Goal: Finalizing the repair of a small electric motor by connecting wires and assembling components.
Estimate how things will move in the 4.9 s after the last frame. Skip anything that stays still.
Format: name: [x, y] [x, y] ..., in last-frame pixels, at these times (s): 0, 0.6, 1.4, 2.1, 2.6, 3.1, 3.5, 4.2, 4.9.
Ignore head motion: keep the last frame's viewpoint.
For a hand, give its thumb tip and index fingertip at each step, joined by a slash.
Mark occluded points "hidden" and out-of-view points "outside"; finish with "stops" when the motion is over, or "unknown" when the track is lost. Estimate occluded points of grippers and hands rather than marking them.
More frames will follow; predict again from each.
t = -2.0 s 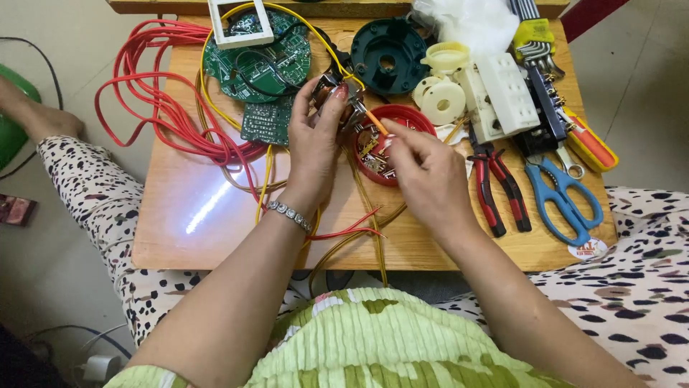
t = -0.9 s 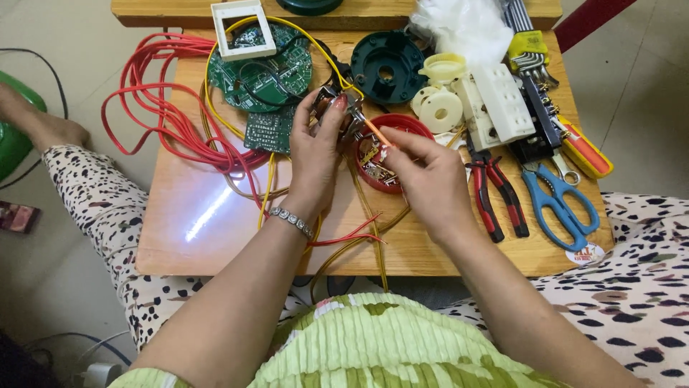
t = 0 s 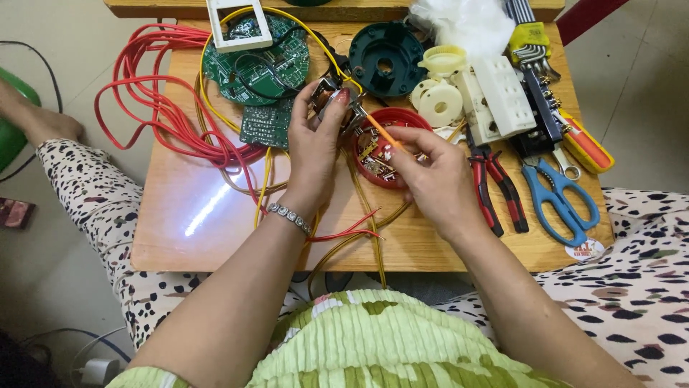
right hand: [395, 158]/[389, 132] [400, 147]/[395, 129] [398, 160]/[404, 124] [409, 154]/[406, 121] [404, 155]/[403, 122] [404, 156]/[406, 122] [404, 157]/[404, 124] [420, 145]/[405, 127] [404, 158]/[409, 124]

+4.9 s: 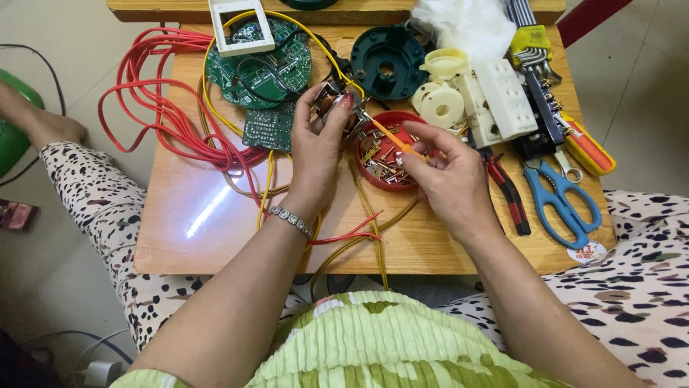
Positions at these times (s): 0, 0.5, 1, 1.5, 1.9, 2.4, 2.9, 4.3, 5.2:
small electric motor: [341, 110] [341, 110] [340, 109] [340, 110] [341, 109] [341, 111] [345, 115] [363, 130] [354, 121]
orange screwdriver: [394, 139] [393, 142] [394, 139] [391, 139] [390, 140] [388, 139] [396, 146] [421, 127] [413, 129]
left hand: [346, 101]/[323, 84] [346, 101]/[323, 85] [345, 101]/[322, 84] [345, 102]/[322, 84] [349, 101]/[325, 85] [350, 103]/[327, 86] [353, 104]/[329, 82] [381, 115]/[365, 104] [332, 94]/[340, 99]
right hand: [403, 160]/[408, 126] [397, 164]/[397, 130] [399, 165]/[396, 134] [395, 169]/[393, 134] [396, 166]/[399, 141] [405, 157]/[395, 145] [392, 164]/[390, 143] [398, 155]/[398, 145] [402, 144]/[393, 143]

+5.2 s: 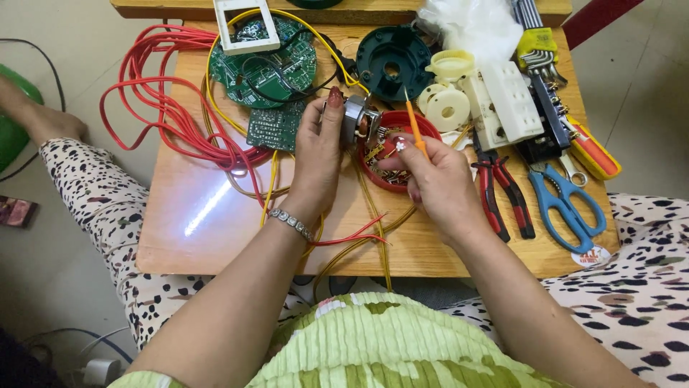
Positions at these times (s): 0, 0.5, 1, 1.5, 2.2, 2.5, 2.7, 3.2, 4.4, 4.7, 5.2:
small electric motor: [356, 121] [363, 125] [361, 122] [360, 116] [341, 115] [343, 115] [344, 116] [344, 113] [348, 111] stops
orange screwdriver: [416, 129] [412, 129] [407, 129] [399, 130] [388, 128] [371, 139] [372, 137] [372, 139] [381, 139] [386, 148] [384, 142]
left hand: [334, 94]/[343, 99] [343, 96]/[354, 96] [337, 92]/[348, 81] [349, 97]/[344, 80] [328, 92]/[324, 80] [332, 93]/[324, 85] [338, 96]/[322, 88] [332, 92]/[326, 84] [337, 94]/[332, 84] [337, 95]/[333, 83] [340, 101]/[335, 89]
right hand: [404, 145]/[395, 143] [393, 148]/[392, 140] [388, 157]/[390, 135] [382, 161]/[390, 117] [395, 156]/[388, 124] [382, 163]/[374, 137] [386, 164]/[378, 139] [385, 158]/[378, 139] [393, 160]/[383, 132] [394, 152]/[385, 133] [391, 165]/[381, 136]

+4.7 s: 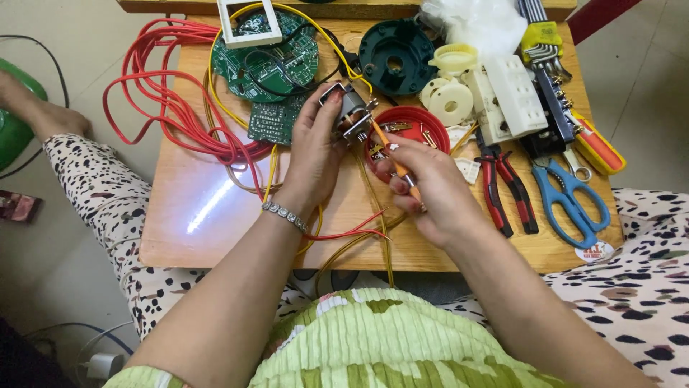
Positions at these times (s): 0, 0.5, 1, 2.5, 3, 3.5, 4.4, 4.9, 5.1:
right hand: [396, 150]/[387, 131] [393, 163]/[382, 134] [395, 158]/[398, 133] [400, 159]/[402, 128] [405, 158]/[404, 125] [404, 162]/[405, 130] [408, 153]/[405, 128] [403, 157]/[404, 122] [405, 149]/[396, 132]

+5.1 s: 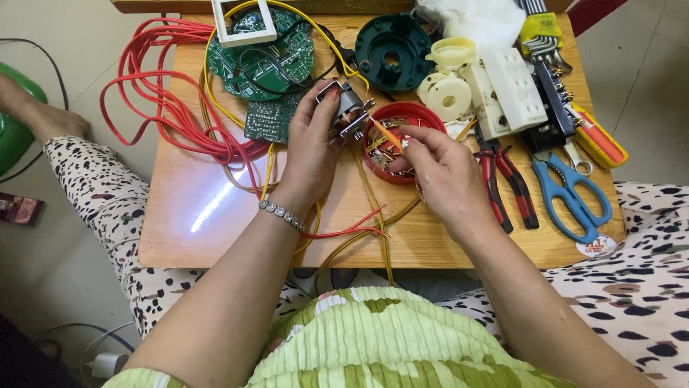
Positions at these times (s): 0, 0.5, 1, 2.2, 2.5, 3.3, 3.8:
small electric motor: [348, 107] [348, 108] [351, 110] [350, 106] [350, 105] [364, 122] [361, 119]
orange screwdriver: [390, 137] [392, 140] [388, 140] [390, 139] [391, 138] [418, 117] [407, 123]
left hand: [336, 90]/[331, 77] [337, 90]/[332, 79] [340, 93]/[335, 81] [340, 91]/[335, 79] [338, 90]/[333, 77] [365, 103]/[358, 84] [357, 99]/[350, 83]
right hand: [405, 148]/[396, 131] [409, 151]/[401, 131] [407, 156]/[397, 139] [398, 160]/[395, 137] [403, 162]/[398, 137] [389, 144]/[388, 138] [392, 153]/[393, 144]

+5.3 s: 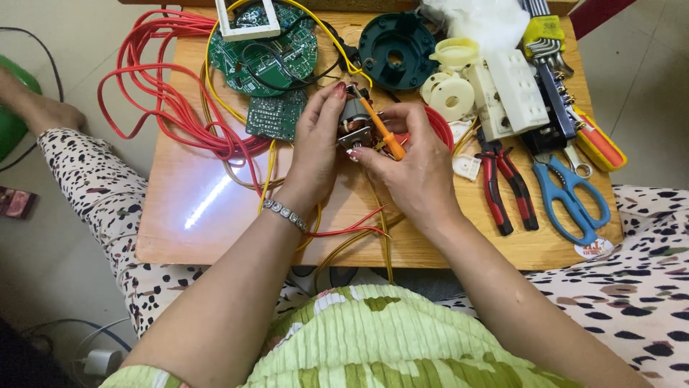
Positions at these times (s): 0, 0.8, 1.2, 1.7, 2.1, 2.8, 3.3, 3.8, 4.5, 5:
orange screwdriver: [380, 126] [384, 124] [362, 123] [380, 118] [381, 119] [385, 118] [379, 119] [379, 118] [384, 112] [386, 115]
left hand: [337, 88]/[344, 83] [362, 100]/[355, 75] [348, 96]/[333, 99] [363, 102]/[355, 91] [358, 118]/[339, 98] [360, 126]/[336, 119] [356, 124]/[332, 129] [352, 123]/[335, 130] [356, 127]/[344, 118] [356, 127]/[344, 118]
right hand: [349, 151]/[383, 112] [354, 150]/[390, 123] [349, 157]/[374, 122] [365, 143]/[385, 128] [365, 143]/[386, 129] [365, 147]/[382, 130] [358, 148]/[382, 126] [352, 150]/[382, 126] [362, 139]/[386, 126] [364, 141]/[390, 129]

